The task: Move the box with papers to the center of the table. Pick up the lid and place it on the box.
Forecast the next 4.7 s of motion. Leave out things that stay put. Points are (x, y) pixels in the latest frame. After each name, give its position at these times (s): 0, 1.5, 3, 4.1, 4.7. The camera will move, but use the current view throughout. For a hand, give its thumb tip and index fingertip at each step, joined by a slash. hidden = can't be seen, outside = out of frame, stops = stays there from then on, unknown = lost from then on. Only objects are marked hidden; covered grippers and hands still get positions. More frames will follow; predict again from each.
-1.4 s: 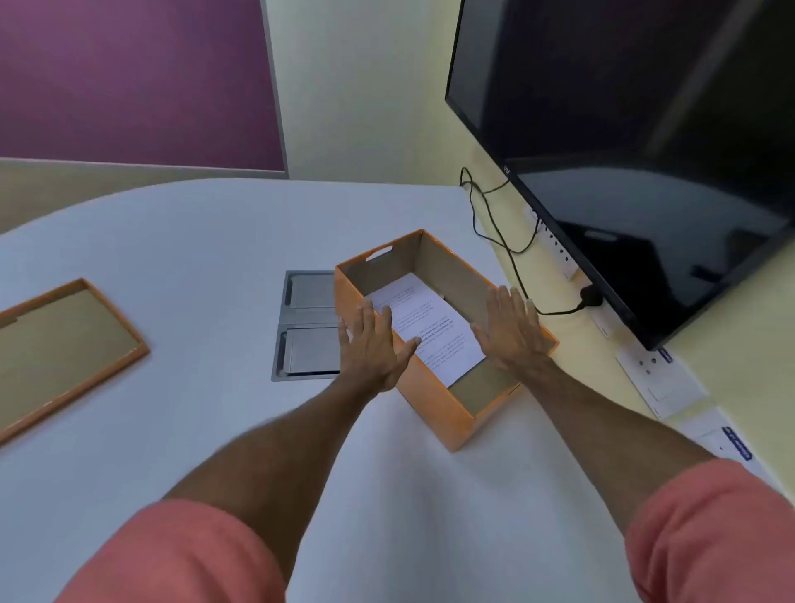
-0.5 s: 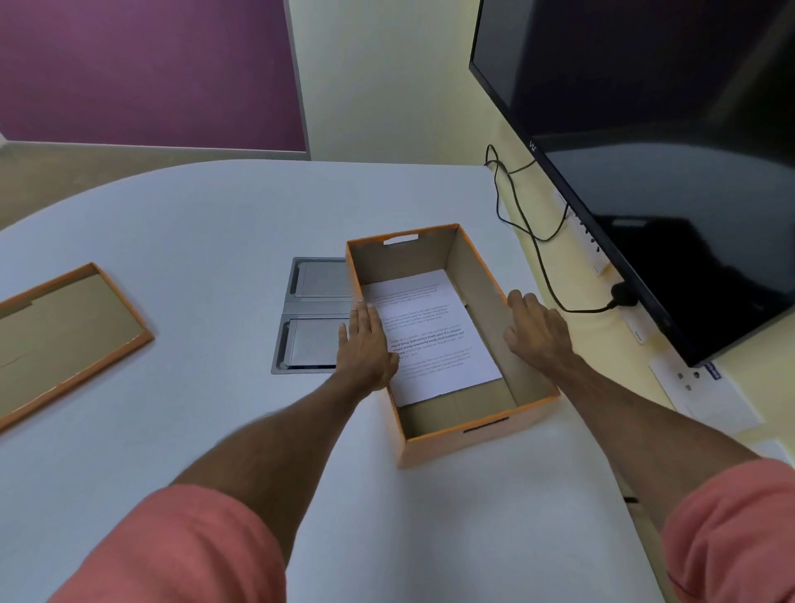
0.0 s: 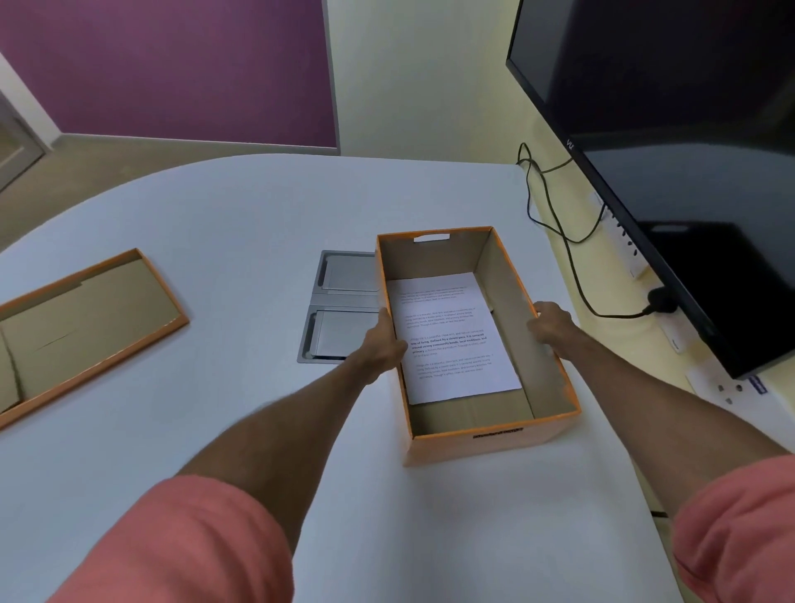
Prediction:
orange cardboard box with papers: (467, 341) (306, 435) (304, 410) stops
orange box lid: (72, 333) (72, 333) (72, 333) (139, 363) (151, 361)
left hand: (399, 346)/(393, 312) (203, 444)/(208, 402) outside (28, 380)/(27, 348) (8, 377)/outside
right hand: (535, 325)/(529, 320) (379, 444)/(390, 432) (30, 375)/(80, 341) (123, 371)/(158, 338) (140, 380)/(154, 366)

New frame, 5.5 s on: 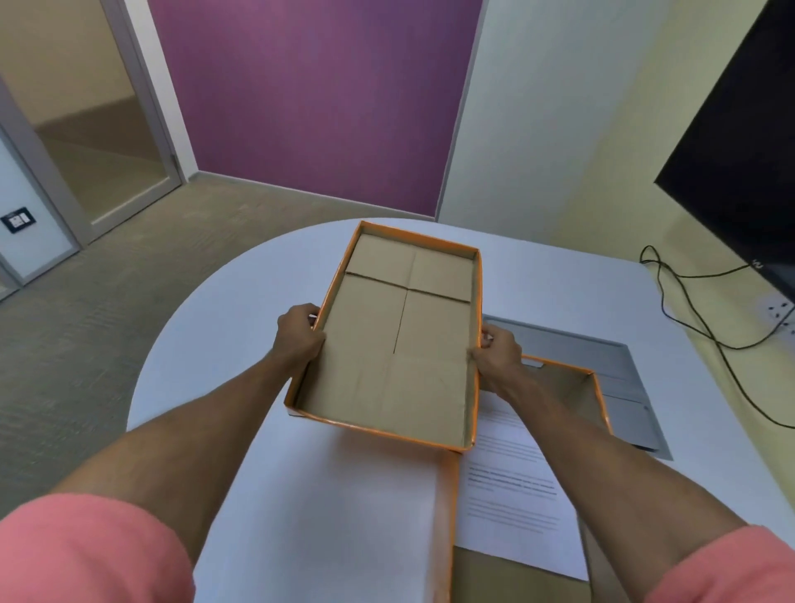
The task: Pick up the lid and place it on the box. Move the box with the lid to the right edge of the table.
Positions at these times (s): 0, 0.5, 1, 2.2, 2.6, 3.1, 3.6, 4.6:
orange box lid: (397, 332) (477, 396) (513, 385) (561, 334) (541, 367) (536, 433) (539, 446) (543, 481)
left hand: (324, 334)/(324, 318) (401, 397)/(405, 380) (461, 347)/(466, 331) (487, 315)/(466, 332) (465, 342)/(453, 359) (472, 399)/(452, 400) (480, 412)/(457, 407) (481, 469)/(461, 452)
right hand: (479, 354)/(476, 337) (562, 417)/(556, 392) (585, 424)/(590, 413) (666, 275)/(651, 291) (656, 341)/(644, 357) (618, 424)/(602, 422) (620, 445)/(605, 441) (627, 502)/(624, 491)

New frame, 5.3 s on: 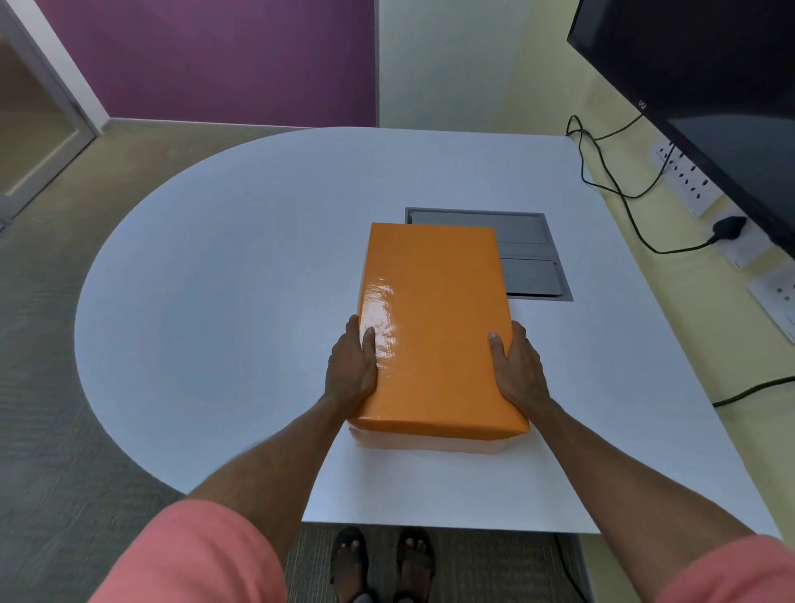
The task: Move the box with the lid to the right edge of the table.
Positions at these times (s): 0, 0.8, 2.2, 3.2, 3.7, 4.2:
orange cardboard box with papers: (436, 354) (436, 354) (442, 354) (616, 398) (655, 404) (672, 411)
orange box lid: (436, 323) (437, 325) (440, 330) (639, 378) (685, 389) (706, 399)
left hand: (374, 326)/(363, 316) (414, 286)/(396, 255) (388, 315)/(371, 305) (580, 356)/(544, 342) (631, 372)/(591, 357) (650, 381)/(611, 367)
right hand: (493, 334)/(505, 326) (451, 280)/(472, 254) (486, 318)/(497, 330) (699, 363)/(693, 372) (747, 375)/(738, 383) (768, 384)/(762, 389)

